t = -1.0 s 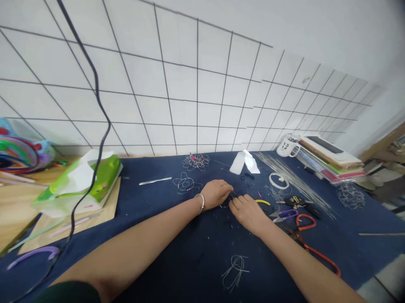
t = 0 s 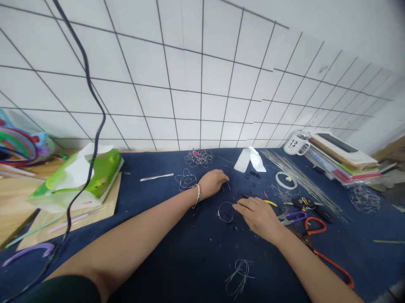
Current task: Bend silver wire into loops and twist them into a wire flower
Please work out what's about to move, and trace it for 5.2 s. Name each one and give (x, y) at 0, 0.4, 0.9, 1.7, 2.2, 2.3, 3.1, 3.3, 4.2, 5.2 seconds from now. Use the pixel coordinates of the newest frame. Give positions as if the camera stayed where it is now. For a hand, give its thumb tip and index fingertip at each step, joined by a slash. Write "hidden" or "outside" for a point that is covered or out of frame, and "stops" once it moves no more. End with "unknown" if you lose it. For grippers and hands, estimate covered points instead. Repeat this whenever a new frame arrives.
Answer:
yellow-handled pliers: (263, 201) (253, 202) (256, 205) stops
small silver wire flower: (187, 179) (187, 179) (187, 179) (190, 181) (192, 181) (192, 182) (205, 181) (216, 171) (226, 170) (216, 177)
left hand: (226, 180)/(230, 181) (225, 180)/(230, 181) (227, 184)/(233, 186) (211, 181)/(216, 183) (187, 174)/(192, 175) (187, 174)/(191, 175) (204, 173)/(206, 172) (211, 164)/(215, 161) (220, 166)/(220, 162) (214, 167)/(216, 163)
right hand: (245, 211)/(234, 207) (255, 202)/(249, 197) (256, 214)/(252, 198) (262, 217)/(253, 200) stops

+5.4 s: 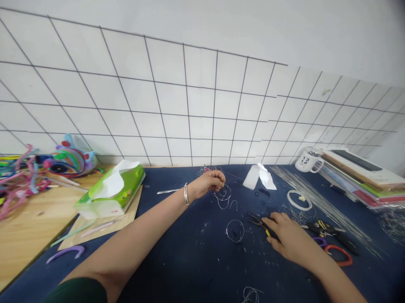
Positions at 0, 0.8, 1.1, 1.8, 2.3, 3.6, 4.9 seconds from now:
yellow-handled pliers: (265, 226) (264, 225) (264, 226) (265, 211) (253, 220) (256, 223) (258, 226)
small silver wire flower: (223, 195) (217, 197) (215, 200) (218, 202) (211, 202) (213, 201) (190, 196)
left hand: (222, 185)/(224, 182) (219, 187)/(221, 184) (220, 191)/(222, 188) (223, 183)/(227, 186) (219, 190)/(221, 191) (209, 190)/(215, 188) (230, 222)/(234, 219)
right hand: (272, 238)/(262, 220) (272, 237)/(262, 220) (272, 236)/(261, 220) (269, 221)/(263, 203) (262, 227)/(255, 214) (262, 232)/(255, 217) (264, 233)/(257, 218)

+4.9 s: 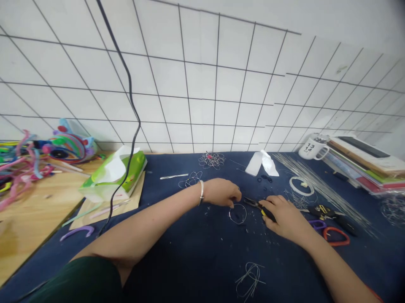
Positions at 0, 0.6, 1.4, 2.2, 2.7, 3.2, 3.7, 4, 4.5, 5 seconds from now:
silver wire ring: (238, 214) (234, 218) (245, 208) (245, 216) stops
bunch of bent silver wires: (250, 280) (250, 280) (250, 280) (250, 280) (250, 280) (241, 277) (244, 273) (252, 252) (250, 254) (250, 257)
left hand: (233, 206)/(237, 203) (236, 206)/(235, 206) (241, 203)/(241, 201) (241, 207)/(242, 205) (242, 206)/(242, 204) (242, 206)/(243, 205) (243, 207)/(244, 204) (243, 207)/(245, 204) (244, 208)/(245, 205) (247, 210)/(249, 210)
right hand: (267, 216)/(260, 202) (268, 217)/(261, 202) (265, 213)/(255, 203) (262, 219)/(250, 218) (255, 245)/(245, 234) (250, 276)/(248, 273) (254, 267)/(252, 270) (257, 243)/(251, 245) (256, 246)/(247, 247) (253, 249)/(249, 253)

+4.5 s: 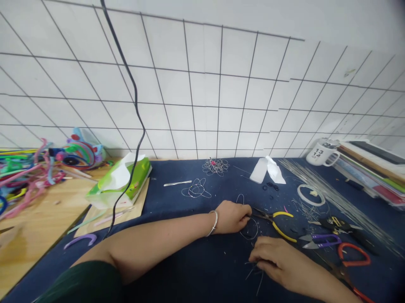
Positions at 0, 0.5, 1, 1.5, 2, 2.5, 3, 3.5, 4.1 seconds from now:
short silver wire strand: hidden hidden hidden hidden (255, 241) (257, 245) (266, 250) (259, 225) (261, 223)
left hand: (248, 219)/(250, 215) (252, 221)/(254, 221) (251, 225)/(255, 226) (252, 226)/(255, 227) (252, 225)/(257, 225) (252, 222)/(256, 223) (252, 221)/(255, 222) (251, 212)/(255, 211) (260, 222)/(259, 222)
right hand: (262, 263)/(252, 264) (259, 266)/(255, 271) (260, 276)/(256, 282) (260, 272)/(257, 278) (258, 245)/(259, 249) (260, 241)/(261, 246) (261, 239)/(257, 240) (266, 224)/(264, 222) (268, 220)/(268, 220)

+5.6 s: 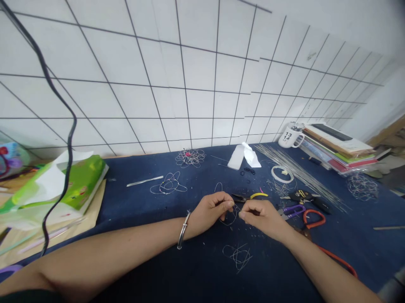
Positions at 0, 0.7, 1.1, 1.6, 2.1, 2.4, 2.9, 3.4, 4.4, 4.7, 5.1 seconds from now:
yellow-handled pliers: (249, 198) (251, 202) (248, 201) (246, 199) (245, 199) (244, 201) (242, 203) (242, 202) (241, 203) (240, 206) (242, 210)
short silver wire strand: (234, 207) (224, 189) (224, 189) (224, 191) (224, 192) (225, 193) (225, 197) stops
left hand: (233, 203)/(233, 209) (221, 181)/(220, 188) (222, 182)/(222, 190) (222, 183)/(221, 189) (221, 182)/(221, 189) (223, 185)/(222, 190) (225, 187)/(223, 193) (225, 188)/(222, 194) (225, 188)/(223, 193) (224, 187)/(224, 193) (225, 190)/(223, 195)
right hand: (242, 214)/(246, 222) (259, 216)/(253, 194) (257, 210)/(250, 196) (246, 203)/(247, 191) (246, 205)/(250, 191) (247, 206)/(249, 194) (247, 207)/(249, 196) (247, 206)/(249, 196) (246, 207)/(250, 199) (244, 209)/(250, 203) (244, 213)/(249, 206)

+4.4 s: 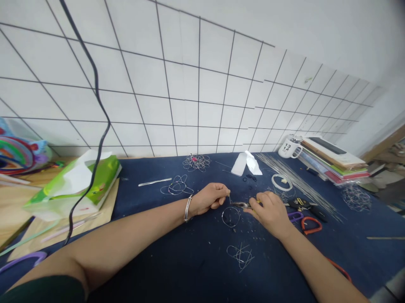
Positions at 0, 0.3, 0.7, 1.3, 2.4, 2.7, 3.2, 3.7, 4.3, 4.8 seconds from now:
yellow-handled pliers: (246, 205) (245, 207) (247, 210) (247, 214) (246, 213) (247, 212) (245, 209) (240, 210) stops
left hand: (231, 191)/(228, 196) (230, 190)/(229, 195) (230, 193)/(229, 198) (232, 199)/(231, 203) (231, 196)/(229, 201) (232, 195)/(230, 201) (231, 192)/(228, 197) (233, 195)/(230, 200) stops
right hand: (249, 209)/(252, 203) (247, 211)/(252, 207) (247, 215)/(251, 210) (247, 219)/(253, 217) (245, 217)/(250, 217) (246, 218)/(249, 215) (247, 214)/(248, 202) (245, 215)/(244, 205) stops

